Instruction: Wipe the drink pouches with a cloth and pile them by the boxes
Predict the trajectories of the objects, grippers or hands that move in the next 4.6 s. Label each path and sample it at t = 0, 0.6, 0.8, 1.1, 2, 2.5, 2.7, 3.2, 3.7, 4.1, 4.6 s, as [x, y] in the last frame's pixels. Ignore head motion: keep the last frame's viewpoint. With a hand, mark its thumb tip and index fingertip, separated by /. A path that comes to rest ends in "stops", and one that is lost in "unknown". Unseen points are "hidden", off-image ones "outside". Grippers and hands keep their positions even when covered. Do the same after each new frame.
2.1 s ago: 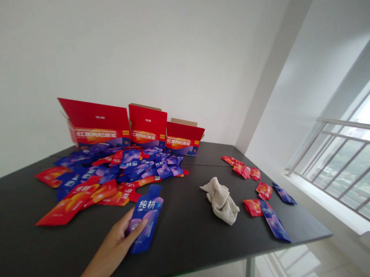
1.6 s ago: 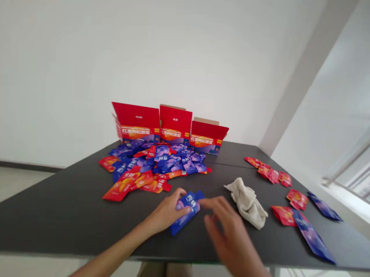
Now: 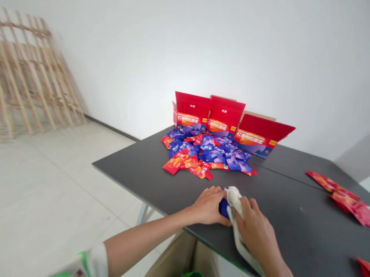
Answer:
blue drink pouch: [225, 209] [224, 209] [221, 209] [222, 207] [222, 208] [230, 207] [226, 206] [227, 205] [233, 201] [233, 195] [234, 193]
white cloth: [237, 215] [232, 208] [229, 210] [232, 210] [232, 217] [247, 215] [237, 217] [239, 210] [249, 207] [245, 198] [248, 196]
left hand: [233, 226]/[230, 202] [231, 230]/[229, 202] [232, 231]/[228, 203] [232, 228]/[228, 202] [231, 226]/[229, 201] [232, 226]/[230, 203] [232, 225]/[231, 201] [232, 223]/[232, 201] [235, 216]/[234, 198] [235, 208]/[236, 192] [235, 203]/[235, 189]
right hand: [241, 212]/[241, 207] [239, 211]/[237, 205] [241, 214]/[237, 206] [244, 215]/[240, 207] [242, 216]/[239, 207] [246, 213]/[246, 209] [243, 213]/[242, 207] [244, 205]/[245, 201] [247, 200]/[249, 199] [245, 193]/[247, 190] [246, 190]/[248, 187]

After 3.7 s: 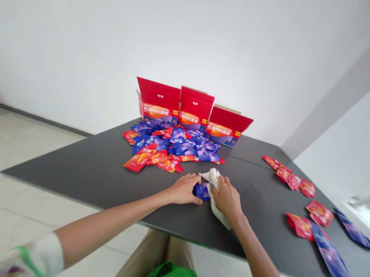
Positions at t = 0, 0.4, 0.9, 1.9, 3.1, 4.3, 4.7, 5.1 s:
blue drink pouch: [202, 191] [202, 184] [204, 181] [203, 180] [203, 179] [177, 135] [180, 133] [180, 133]
white cloth: [215, 194] [213, 185] [216, 179] [213, 176] [216, 182] [264, 180] stops
left hand: [201, 205]/[202, 188] [202, 197]/[203, 182] [203, 193]/[203, 179] [202, 193]/[202, 178] [203, 192]/[203, 178] [187, 157]/[185, 144] unknown
right hand: [213, 188]/[215, 186] [212, 182]/[214, 179] [213, 180]/[215, 176] [211, 177]/[214, 174] [215, 181]/[218, 179] [279, 180]/[289, 180] [287, 186]/[295, 186] [303, 180]/[299, 186]

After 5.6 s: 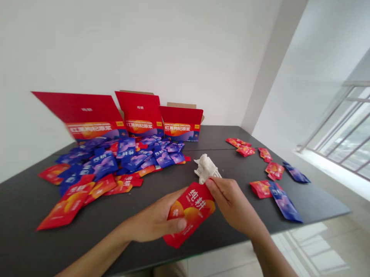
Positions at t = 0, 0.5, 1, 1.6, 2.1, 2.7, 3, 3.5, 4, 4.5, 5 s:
white cloth: [206, 168] [206, 168] [208, 174] [191, 189] [168, 213] [177, 203] [180, 200] [173, 207] [196, 196] [203, 204] [168, 221]
red drink pouch: [190, 213] [186, 201] [176, 201] [175, 208] [162, 211] [164, 214] [167, 213] [163, 214] [173, 207] [179, 214] [195, 206]
left hand: [188, 220]/[200, 197] [181, 212]/[184, 198] [168, 209]/[168, 194] [172, 218]/[170, 206] [170, 219]/[170, 207] [171, 223]/[169, 210] [172, 223]/[169, 210] [171, 222]/[168, 210] [168, 219]/[167, 204] [170, 217]/[177, 203] [168, 224]/[177, 204]

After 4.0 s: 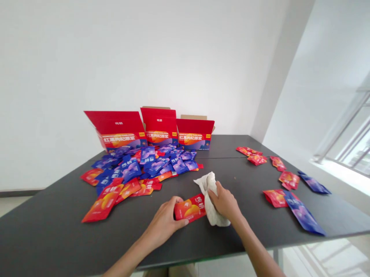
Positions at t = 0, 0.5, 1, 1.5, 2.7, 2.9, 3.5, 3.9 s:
white cloth: [212, 199] [218, 205] [187, 218] [203, 202] [197, 209] [188, 218] [189, 217] [193, 216]
red drink pouch: [190, 209] [197, 214] [210, 209] [191, 213] [186, 218] [207, 205] [208, 206] [182, 219]
left hand: [186, 219]/[185, 205] [188, 217]/[194, 205] [186, 224]/[194, 206] [189, 225]/[194, 203] [189, 226]/[195, 204] [189, 227]/[195, 204] stops
right hand: [211, 192]/[214, 188] [217, 198]/[219, 198] [197, 213]/[198, 202] [198, 207]/[201, 199] [197, 211]/[199, 202] [197, 212]/[198, 203] [197, 211]/[197, 202] [197, 208]/[198, 202]

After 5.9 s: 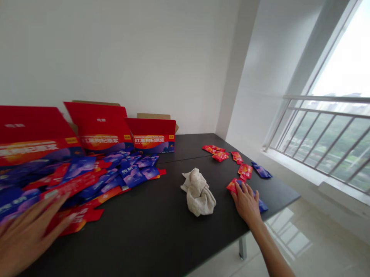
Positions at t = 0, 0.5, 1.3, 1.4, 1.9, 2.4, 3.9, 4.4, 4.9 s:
white cloth: [198, 192] [198, 192] [198, 192] [198, 192] [191, 192] [141, 231] [147, 241] [169, 210] [149, 232]
red drink pouch: [233, 185] [161, 223] [134, 255] [140, 251] [154, 239] [173, 229] [165, 217] [156, 232] [146, 246]
right hand: [234, 193]/[236, 183] [189, 225]/[174, 214] [162, 250]/[156, 255] [170, 232]/[164, 239] [191, 198]/[194, 183] [157, 235]/[153, 222] [162, 235]/[157, 221] [166, 229]/[165, 218] [158, 230]/[156, 220]

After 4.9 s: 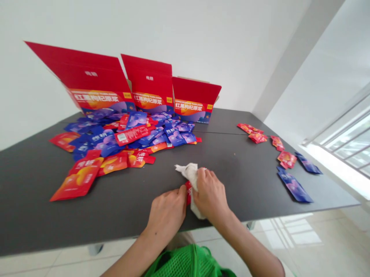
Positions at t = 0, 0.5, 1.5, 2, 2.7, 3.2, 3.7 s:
white cloth: [193, 183] [187, 184] [190, 189] [237, 172] [185, 195] [194, 174] [192, 175]
red drink pouch: [189, 192] [208, 178] [207, 177] [193, 163] [203, 178] [188, 187] [185, 186]
left hand: [183, 197]/[184, 197] [182, 197]/[184, 198] [183, 197]/[185, 198] [175, 180]/[179, 181] [180, 200]/[185, 203] [176, 198]/[184, 200] [175, 197]/[182, 200]
right hand: [200, 184]/[198, 176] [200, 184]/[198, 177] [202, 188]/[199, 180] [235, 167]/[236, 168] [197, 188]/[195, 178] [197, 180]/[192, 171] [194, 182]/[191, 173]

